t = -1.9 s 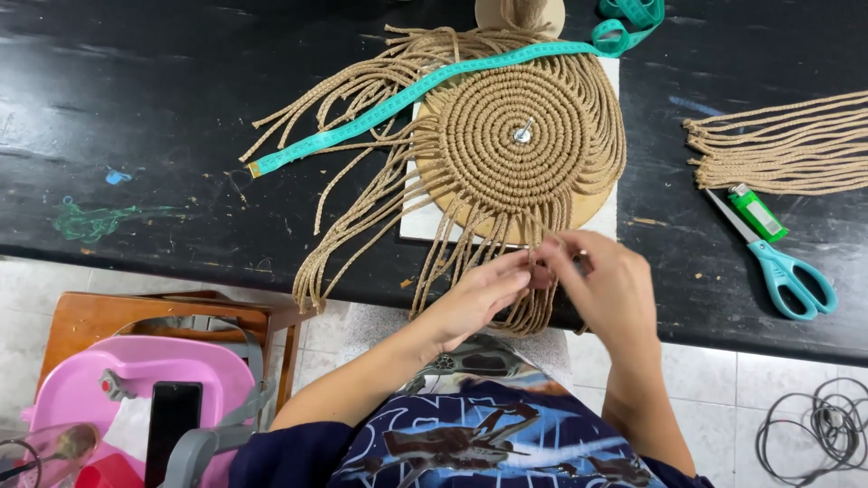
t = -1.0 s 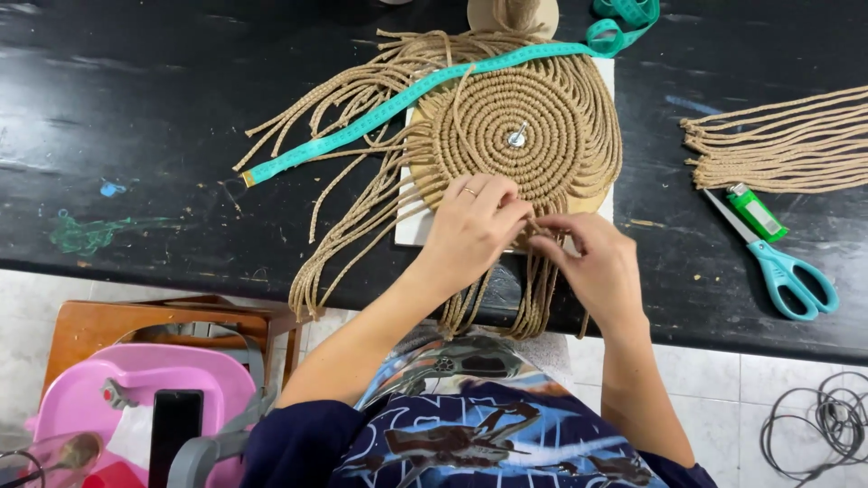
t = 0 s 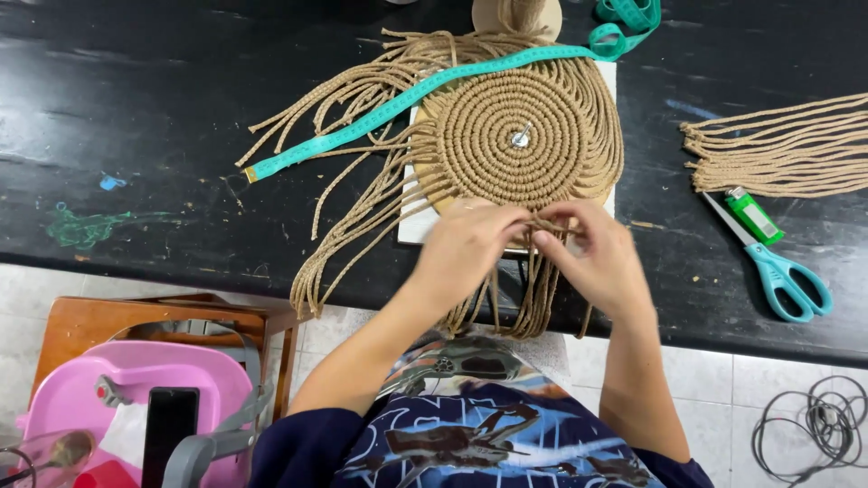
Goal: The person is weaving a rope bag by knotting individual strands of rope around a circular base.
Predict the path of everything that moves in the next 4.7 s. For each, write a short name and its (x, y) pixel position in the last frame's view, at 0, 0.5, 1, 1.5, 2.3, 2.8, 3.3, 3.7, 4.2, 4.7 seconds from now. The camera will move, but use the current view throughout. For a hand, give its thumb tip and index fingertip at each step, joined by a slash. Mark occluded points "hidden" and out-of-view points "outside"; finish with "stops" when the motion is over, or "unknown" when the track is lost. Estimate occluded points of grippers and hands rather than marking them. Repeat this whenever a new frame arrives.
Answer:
left hand: (522, 227)/(527, 217) (505, 215)/(515, 218) (494, 276)/(486, 272) (536, 216)/(541, 201) (523, 326)/(498, 322) (515, 222)/(514, 213) (517, 246)/(505, 253) (519, 251)/(511, 249) (537, 214)/(509, 200) (526, 275)/(531, 250)
right hand: (536, 235)/(542, 217) (536, 221)/(539, 210) (531, 212)/(538, 210) (546, 218)/(554, 203) (543, 218)/(548, 222) (548, 218)/(538, 207) (533, 210)/(542, 209) (531, 218)/(530, 213) (525, 257)/(550, 252) (536, 247)/(541, 245)

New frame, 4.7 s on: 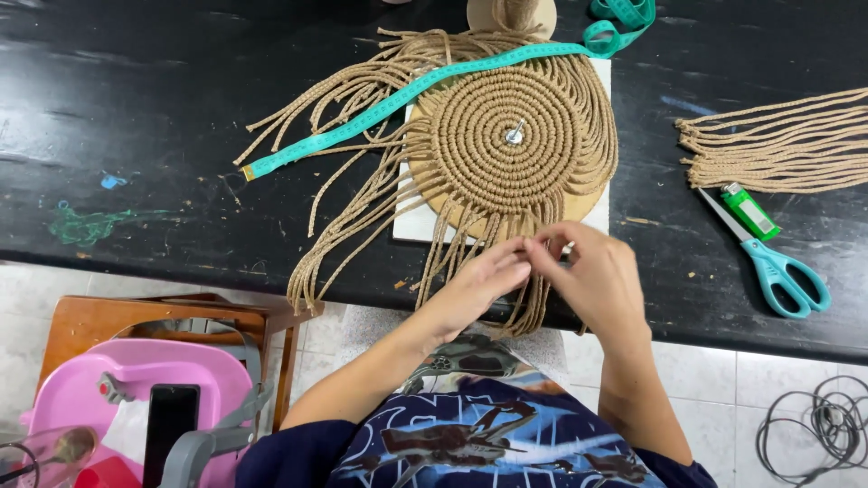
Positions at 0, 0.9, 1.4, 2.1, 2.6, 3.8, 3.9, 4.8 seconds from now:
left hand: (519, 273)/(525, 248) (528, 215)/(527, 200) (535, 253)/(532, 247) (507, 223)/(508, 214) (510, 233)/(500, 228) (524, 160)/(532, 151) (539, 160)/(546, 145) (527, 226)/(525, 218)
right hand: (529, 245)/(534, 243) (536, 223)/(539, 213) (549, 215)/(546, 226) (551, 230)/(553, 209) (533, 215)/(536, 207) (543, 207)/(540, 201) (544, 209)/(547, 188) (540, 217)/(539, 225)

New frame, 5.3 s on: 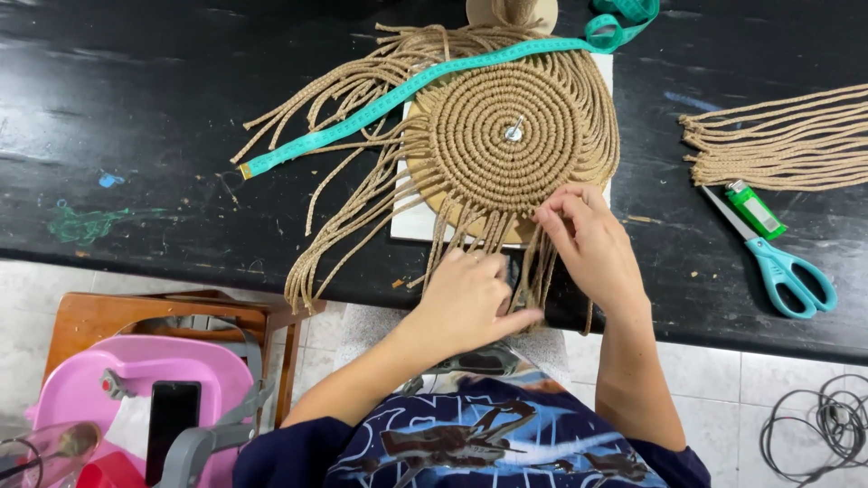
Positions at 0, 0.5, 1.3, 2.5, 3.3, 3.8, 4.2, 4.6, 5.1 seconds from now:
left hand: (536, 313)/(491, 316) (519, 218)/(512, 215) (516, 251)/(506, 254) (545, 244)/(552, 237) (536, 209)/(530, 199) (542, 240)/(528, 236) (545, 250)/(530, 220) (508, 213)/(513, 210) (524, 263)/(515, 262)
right hand: (538, 209)/(544, 219) (554, 214)/(548, 191) (534, 202)/(540, 200) (580, 194)/(547, 206) (543, 216)/(547, 208) (546, 212)/(550, 216) (543, 215)/(547, 218) (550, 213)/(551, 197) (535, 203)/(542, 200)

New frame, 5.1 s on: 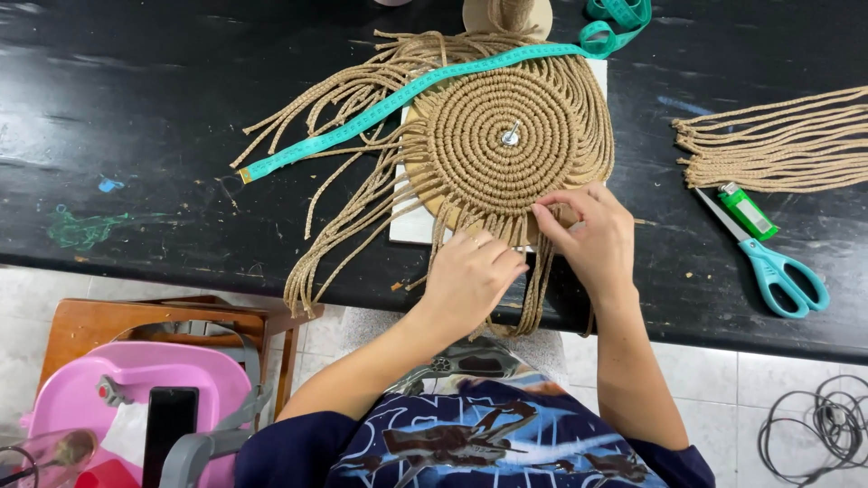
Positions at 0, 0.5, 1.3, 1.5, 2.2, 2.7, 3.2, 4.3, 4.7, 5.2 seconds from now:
left hand: (524, 263)/(514, 262) (549, 191)/(558, 166) (534, 228)/(528, 209) (532, 219)/(523, 217) (531, 224)/(527, 208) (527, 227)/(514, 230) (532, 262)/(521, 261) (454, 265)/(454, 237) (437, 278)/(420, 234) (442, 291)/(410, 228)
right hand: (533, 204)/(540, 201) (551, 205)/(552, 197) (545, 213)/(547, 212) (543, 213)/(546, 216) (554, 210)/(546, 197) (541, 205)/(544, 198) (539, 209)/(544, 202) (560, 219)/(572, 186) (544, 213)/(543, 155) (499, 216)/(531, 172)

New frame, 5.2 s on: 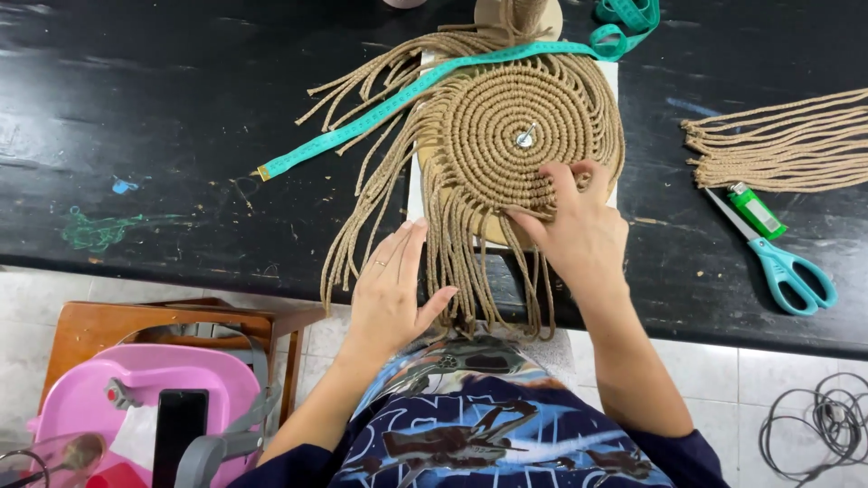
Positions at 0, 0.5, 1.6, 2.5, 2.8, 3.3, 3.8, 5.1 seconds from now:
left hand: (458, 289)/(426, 227) (514, 270)/(502, 197) (483, 171)/(478, 170) (516, 246)/(508, 239) (484, 300)/(470, 298) (474, 216)/(476, 205) (498, 206)/(498, 210) (524, 206)/(529, 190)
right hand: (512, 215)/(544, 172) (515, 256)/(539, 259) (536, 226)/(534, 223) (528, 232)/(529, 232) (526, 229)/(528, 233) (532, 232)/(541, 213) (527, 224)/(526, 213) (524, 218)/(532, 202)

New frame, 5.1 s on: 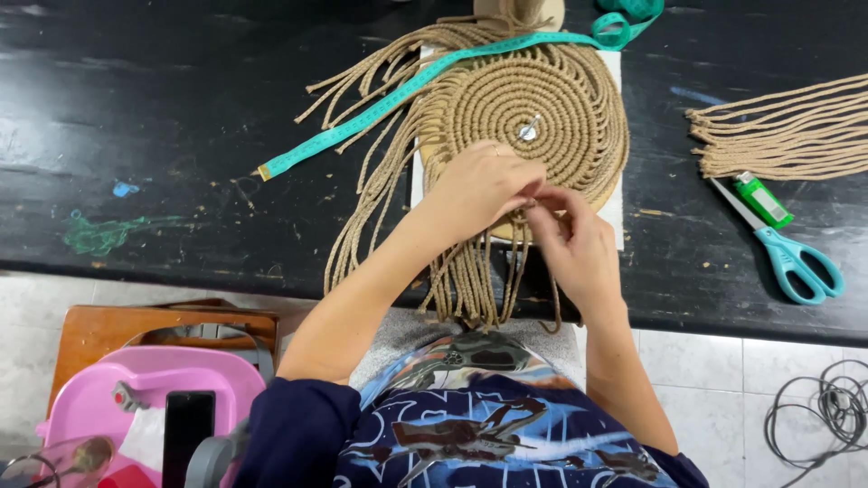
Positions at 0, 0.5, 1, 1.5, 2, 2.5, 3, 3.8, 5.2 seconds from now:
left hand: (528, 201)/(533, 184) (516, 207)/(516, 194) (514, 214)/(509, 208) (492, 310)/(461, 309) (496, 214)/(491, 210) (501, 205)/(505, 209) (481, 224)/(484, 229) (518, 205)/(494, 195) (541, 215)/(533, 193)
right hand: (528, 213)/(536, 197) (517, 213)/(527, 207) (523, 215)/(524, 218) (522, 214)/(526, 219) (530, 215)/(532, 201) (522, 209)/(523, 201) (517, 205)/(530, 204) (530, 223)/(544, 213) (550, 207)/(554, 192)

